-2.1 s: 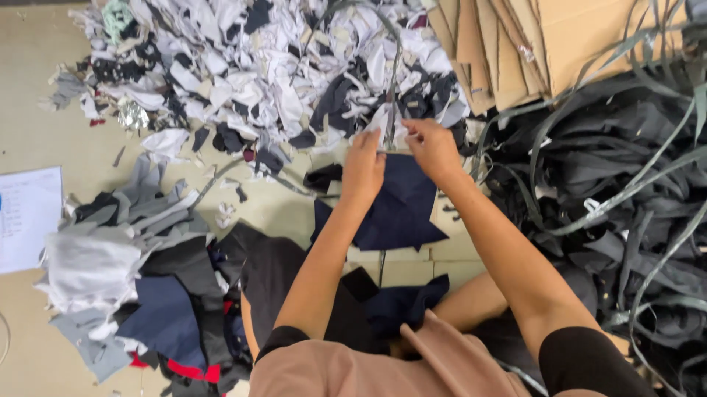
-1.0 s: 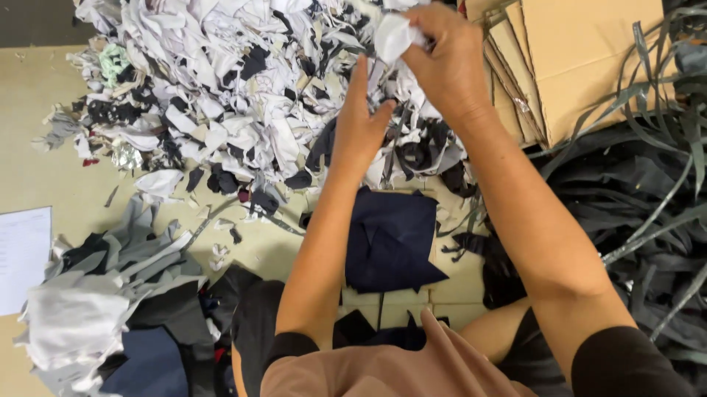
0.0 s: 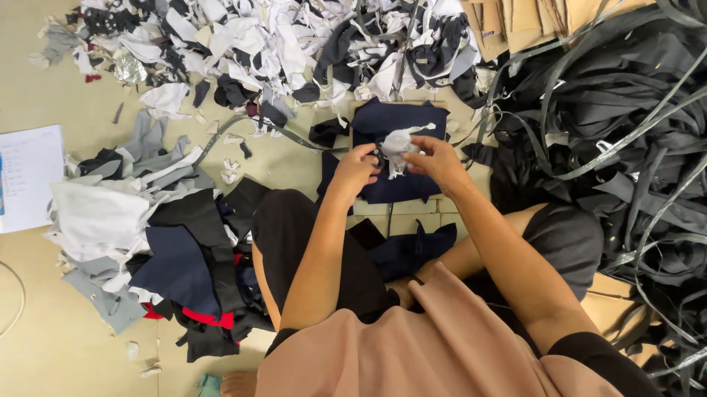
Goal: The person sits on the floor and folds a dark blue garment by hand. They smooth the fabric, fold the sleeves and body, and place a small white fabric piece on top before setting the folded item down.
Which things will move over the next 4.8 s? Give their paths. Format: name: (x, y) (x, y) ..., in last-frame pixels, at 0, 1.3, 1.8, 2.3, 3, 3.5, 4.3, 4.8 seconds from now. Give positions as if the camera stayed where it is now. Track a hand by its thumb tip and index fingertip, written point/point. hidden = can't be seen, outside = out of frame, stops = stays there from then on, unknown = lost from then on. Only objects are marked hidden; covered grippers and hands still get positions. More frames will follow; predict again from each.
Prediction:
bunch of stringy white fabric scraps: (400, 147) (407, 163) stops
bunch of charcoal fabric strips: hidden (418, 57) (413, 38) (428, 57) (407, 120) (392, 114) (393, 130) (380, 127)
left hand: (377, 159)/(372, 145) (389, 115)/(386, 89) (399, 79)/(396, 45) (424, 96)/(422, 61) (376, 123)/(380, 118) (383, 136)/(384, 124) (375, 149)/(369, 129) (376, 169)/(367, 130)
right hand: (402, 157)/(408, 140) (430, 72)/(428, 52) (413, 60)/(412, 45) (429, 75)/(425, 54) (432, 129)/(434, 114) (391, 118)/(386, 98) (410, 147)/(406, 126) (387, 125)/(381, 120)

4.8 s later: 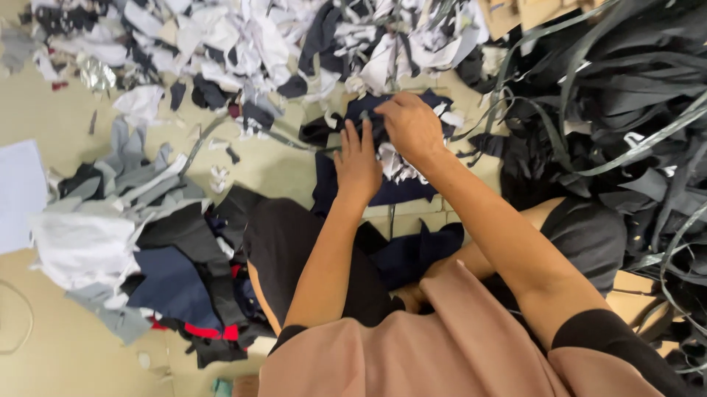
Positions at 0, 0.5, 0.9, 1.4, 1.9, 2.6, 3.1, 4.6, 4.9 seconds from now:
bunch of charcoal fabric strips: (378, 126) (407, 137) stops
small black fabric piece: (318, 130) (323, 116) (361, 117) (392, 168) (405, 170) (403, 178) (382, 184) (394, 204) (394, 204)
navy fabric piece: (325, 182) (325, 182) (325, 182) (325, 182) (325, 182) (325, 182) (325, 182) (436, 252) (452, 260)
left hand: (378, 164)/(364, 122) (377, 158)/(351, 126) (373, 139)/(350, 106) (381, 175)/(352, 147) (395, 194)/(390, 152) (388, 184)/(377, 147) (363, 174)/(349, 150) (413, 234)/(417, 211) (421, 270)/(424, 253)
right hand: (387, 117)/(379, 112) (346, 104)/(338, 95) (405, 110)/(398, 110) (410, 171)/(412, 148) (408, 130)/(405, 116) (408, 151)/(405, 132) (405, 183)/(403, 177) (463, 228)/(455, 214) (487, 234)/(476, 215)

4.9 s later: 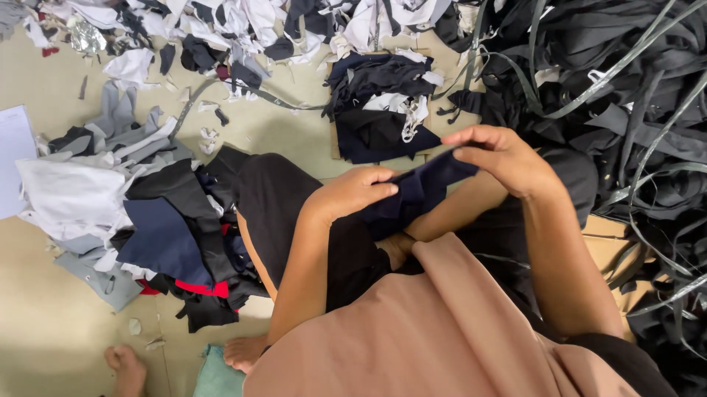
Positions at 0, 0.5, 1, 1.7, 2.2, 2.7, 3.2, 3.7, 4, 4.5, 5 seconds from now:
navy fabric piece: (425, 182) (409, 197) (375, 146) (349, 121) (352, 101) stops
navy fabric piece: (398, 206) (398, 206) (398, 206) (398, 206) (398, 206) (398, 206) (388, 207) (423, 155) (421, 159) (410, 168) (437, 102)
left hand: (396, 187)/(400, 178) (398, 203)/(400, 192) (346, 165)/(350, 158) (337, 146)/(344, 157) (322, 128)/(312, 116) (341, 136)/(334, 113) (374, 157)/(375, 143) (395, 167)/(404, 162) (392, 165)/(398, 161) (377, 157)/(376, 157) (406, 74)/(402, 80)
right hand: (456, 156)/(446, 140) (423, 186)/(406, 177) (389, 125)/(376, 109) (331, 87)/(319, 87) (322, 121)/(316, 86) (376, 139)/(376, 135) (383, 225)/(386, 190) (431, 174)/(432, 176) (439, 139)/(419, 153) (422, 171)/(421, 161) (447, 110)/(458, 105)

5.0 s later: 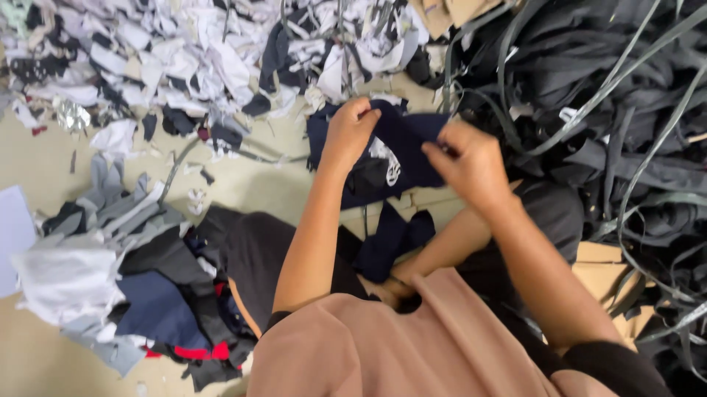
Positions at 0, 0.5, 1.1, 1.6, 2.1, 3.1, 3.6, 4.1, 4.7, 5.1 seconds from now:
navy fabric piece: (411, 140) (388, 111) (391, 110) (389, 128) (379, 126) stops
left hand: (379, 112)/(377, 117) (398, 89)/(402, 90) (391, 85)/(390, 79) (376, 137)/(372, 112) (383, 152)/(379, 121) (366, 156)/(353, 124) (367, 171)/(357, 139) (368, 187)/(360, 165) (347, 161)/(345, 143) (365, 61)/(355, 31)
right hand: (421, 148)/(432, 143) (382, 145)/(366, 131) (380, 151)/(371, 138) (399, 117)/(406, 110) (401, 156)/(399, 125) (418, 98)/(425, 88) (396, 149)/(390, 123) (414, 218)/(421, 214) (392, 153)/(387, 148) (385, 50)/(376, 33)

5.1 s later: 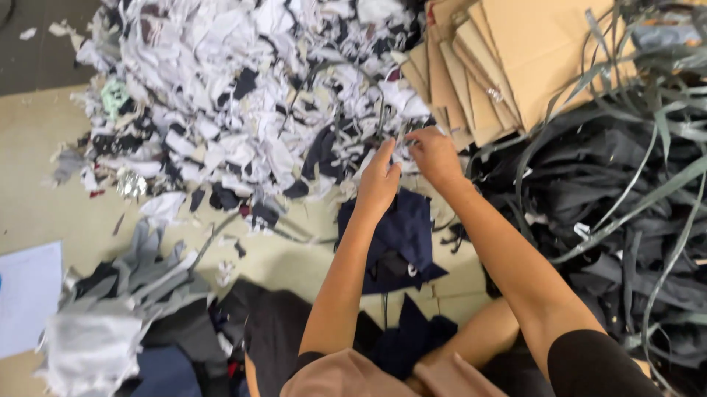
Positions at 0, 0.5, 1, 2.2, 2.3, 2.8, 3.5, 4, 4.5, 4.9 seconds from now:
crumpled white fabric piece: (404, 154) (390, 103) (408, 125) (376, 247) (375, 246) (378, 248) (378, 247) (385, 240) (381, 248) (379, 252)
small tangle of white fabric trimmings: hidden hidden hidden hidden hidden (365, 240) (351, 237) (306, 254) stops
left hand: (397, 162)/(391, 138) (385, 140)/(376, 110) (413, 149)/(392, 100) (355, 247)/(359, 235) (361, 247)/(361, 233) (368, 249)/(369, 242) (351, 238)/(359, 235) (358, 240)/(350, 222) (351, 249)/(351, 241) (367, 257)/(366, 248)
right hand: (413, 153)/(406, 140) (405, 111)/(405, 106) (412, 127)/(415, 115) (387, 236)/(389, 228) (384, 235)/(384, 230) (393, 232)/(394, 222) (377, 237)/(379, 203) (388, 219)/(381, 219) (387, 243)/(398, 244) (372, 250)/(374, 248)

